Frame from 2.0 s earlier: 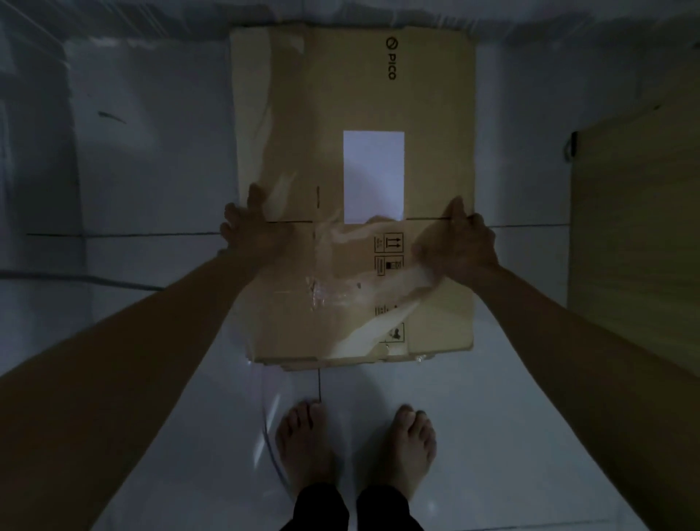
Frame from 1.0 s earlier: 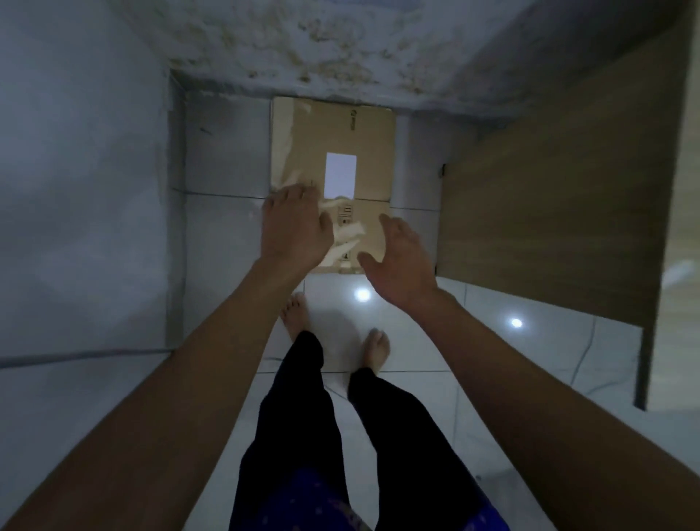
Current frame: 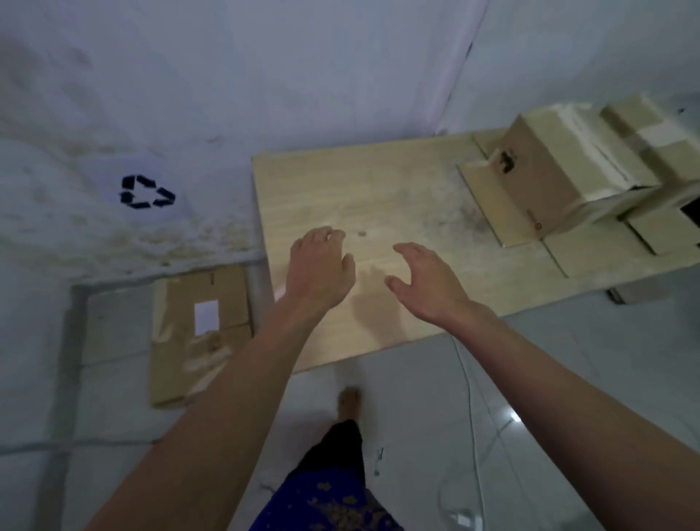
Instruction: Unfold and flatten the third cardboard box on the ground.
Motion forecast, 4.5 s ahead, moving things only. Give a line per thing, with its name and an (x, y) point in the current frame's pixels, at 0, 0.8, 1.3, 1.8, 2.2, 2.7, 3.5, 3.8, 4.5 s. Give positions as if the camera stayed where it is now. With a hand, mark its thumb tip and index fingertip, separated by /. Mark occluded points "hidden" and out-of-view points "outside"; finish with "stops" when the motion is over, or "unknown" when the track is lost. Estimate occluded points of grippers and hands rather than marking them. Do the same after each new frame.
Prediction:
cardboard box with UN 3481 mark: (569, 175) (569, 175) (569, 175) (564, 178) (537, 184) (498, 194) (512, 188) (505, 189) (502, 187)
left hand: (347, 254)/(339, 235) (501, 155)/(485, 142) (596, 160)/(572, 145) (601, 186)/(578, 168) (574, 195)/(548, 179) (528, 207)/(498, 181) (547, 205)/(506, 173) (541, 209)/(503, 176) (480, 206)/(474, 175)
right hand: (387, 277)/(397, 246) (535, 178)/(530, 159) (625, 159)/(626, 137) (619, 190)/(622, 155) (599, 203)/(595, 161) (554, 209)/(560, 174) (609, 161)/(601, 157) (576, 205)/(571, 208) (533, 203)/(510, 169)

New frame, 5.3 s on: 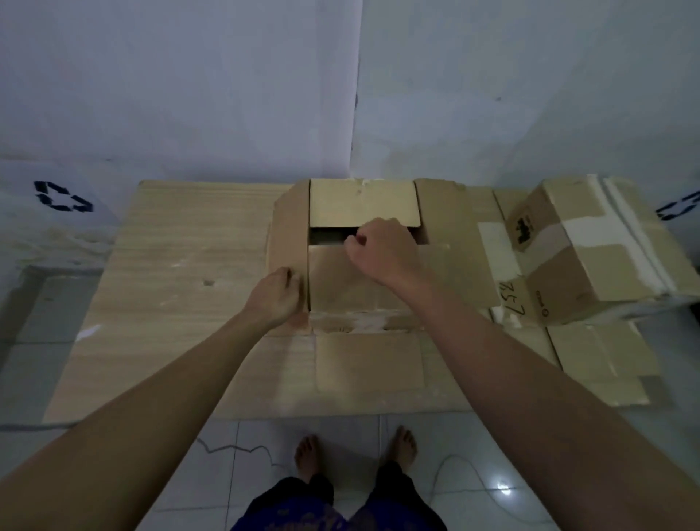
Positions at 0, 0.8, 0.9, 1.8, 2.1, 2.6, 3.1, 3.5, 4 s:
cardboard box with UN 3481 mark: (366, 268) (369, 273) (370, 271) (368, 256) (371, 250) (351, 262) (322, 266) (308, 260) (305, 194)
left hand: (297, 273)/(292, 284) (315, 259)/(294, 238) (317, 249)/(293, 221) (323, 228)/(299, 197) (321, 230)/(300, 196) (397, 223)/(384, 199) (386, 254)/(368, 221) (376, 244)/(355, 212) (269, 99)/(266, 81)
right hand: (352, 236)/(365, 260) (363, 258)/(357, 229) (364, 245)/(359, 209) (351, 192)/(353, 181) (363, 177)/(367, 168) (430, 235)/(435, 251) (404, 259)/(420, 285) (391, 255)/(384, 257) (362, 94)/(346, 83)

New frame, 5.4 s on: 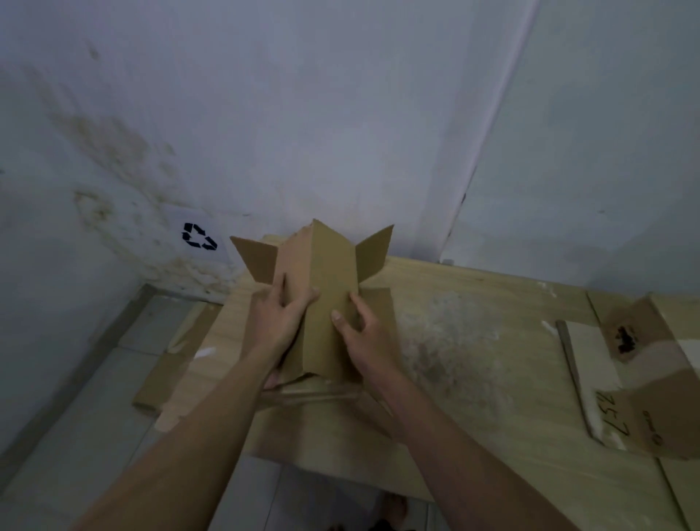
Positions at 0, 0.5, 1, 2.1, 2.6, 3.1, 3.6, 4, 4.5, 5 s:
cardboard box with UN 3481 mark: (323, 323) (367, 324) (363, 334) (355, 356) (359, 359) (358, 351) (304, 284) (170, 280) outside (9, 307)
left hand: (318, 283)/(284, 270) (381, 277)/(338, 264) (297, 287)/(290, 283) (291, 340)/(280, 342) (315, 352)/(284, 333) (323, 342)/(279, 306) (256, 276)/(192, 243) (112, 273)/(9, 245) outside outside
right hand: (331, 310)/(350, 290) (371, 298)/(403, 284) (346, 370)/(373, 313) (356, 381)/(363, 342) (375, 360)/(419, 334) (386, 351)/(426, 314) (337, 276)/(386, 233) (212, 263)/(268, 209) (47, 317)/(107, 261) (51, 301)/(109, 261)

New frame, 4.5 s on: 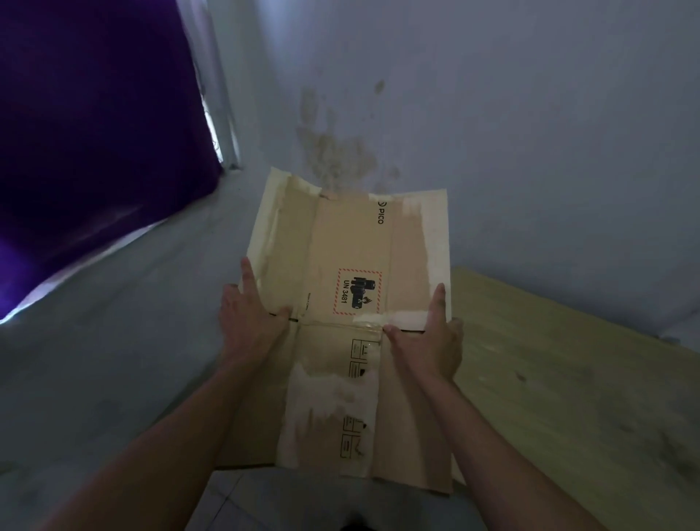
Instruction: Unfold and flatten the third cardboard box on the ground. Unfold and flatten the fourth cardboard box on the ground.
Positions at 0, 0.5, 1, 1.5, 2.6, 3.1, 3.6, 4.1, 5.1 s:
cardboard box with UN 3481 mark: (340, 325) (300, 294) (299, 292) (313, 347) (326, 357) (330, 346) stops
left hand: (291, 302)/(238, 257) (261, 286)/(234, 243) (273, 288)/(260, 254) (291, 342)/(289, 317) (309, 353)/(304, 337) (290, 339)/(290, 335) (269, 308)/(270, 306) (276, 289)/(282, 290) (561, 430)/(560, 409)
right hand: (386, 321)/(447, 282) (332, 297)/(383, 272) (324, 305)/(365, 289) (330, 358)/(359, 351) (335, 373)/(353, 363) (302, 354)/(312, 353) (283, 323)/(293, 323) (296, 315)/(309, 310) (623, 509)/(638, 477)

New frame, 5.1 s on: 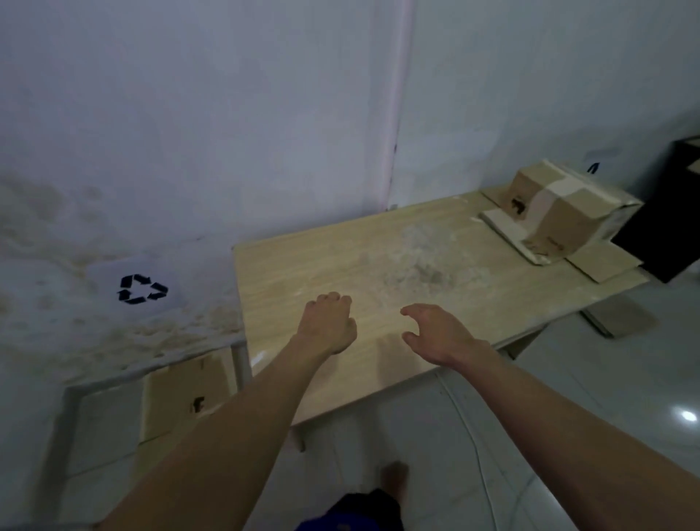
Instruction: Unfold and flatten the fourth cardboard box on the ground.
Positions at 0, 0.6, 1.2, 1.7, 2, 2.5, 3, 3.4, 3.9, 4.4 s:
cardboard box marked 257: (563, 216) (563, 216) (563, 216) (563, 216) (562, 217) (548, 207) (506, 210) (447, 249) (446, 250) (455, 246)
left hand: (350, 317)/(345, 302) (463, 219)/(453, 211) (533, 196)/(518, 190) (590, 194)/(569, 190) (607, 197)/(573, 188) (588, 195)/(563, 180) (533, 205)/(508, 189) (470, 252)/(440, 237) (477, 247)/(452, 233) (488, 247)/(455, 234)
right hand: (404, 333)/(403, 307) (506, 233)/(498, 218) (572, 187)/(558, 181) (616, 195)/(607, 182) (611, 208)/(615, 182) (602, 189)/(609, 177) (561, 193)/(570, 182) (500, 238)/(507, 216) (507, 254)/(486, 237) (535, 236)/(525, 232)

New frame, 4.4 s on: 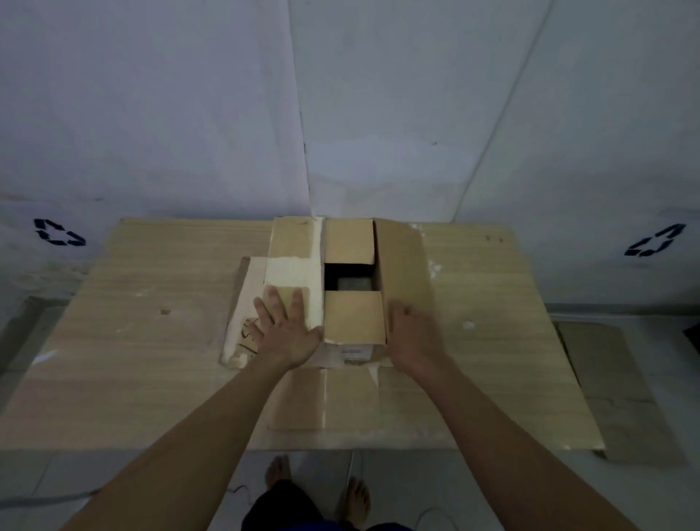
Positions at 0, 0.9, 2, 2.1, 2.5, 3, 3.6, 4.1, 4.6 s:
cardboard box marked 257: (345, 296) (325, 289) (336, 298) (337, 302) (333, 301) (326, 304) (310, 297) (263, 295) (261, 292)
left hand: (324, 326)/(295, 291) (215, 334)/(225, 296) (277, 268)/(270, 227) (275, 262)/(268, 225) (277, 262)/(266, 234) (278, 262)/(266, 235) (389, 279)/(373, 261) (340, 312)/(337, 276) (338, 299)/(334, 273)
right hand: (398, 333)/(396, 319) (302, 307)/(305, 268) (322, 264)/(315, 228) (322, 265)/(316, 226) (337, 188)/(329, 159) (342, 224)/(342, 211) (386, 282)/(382, 294) (348, 313)/(362, 302) (347, 322)/(354, 309)

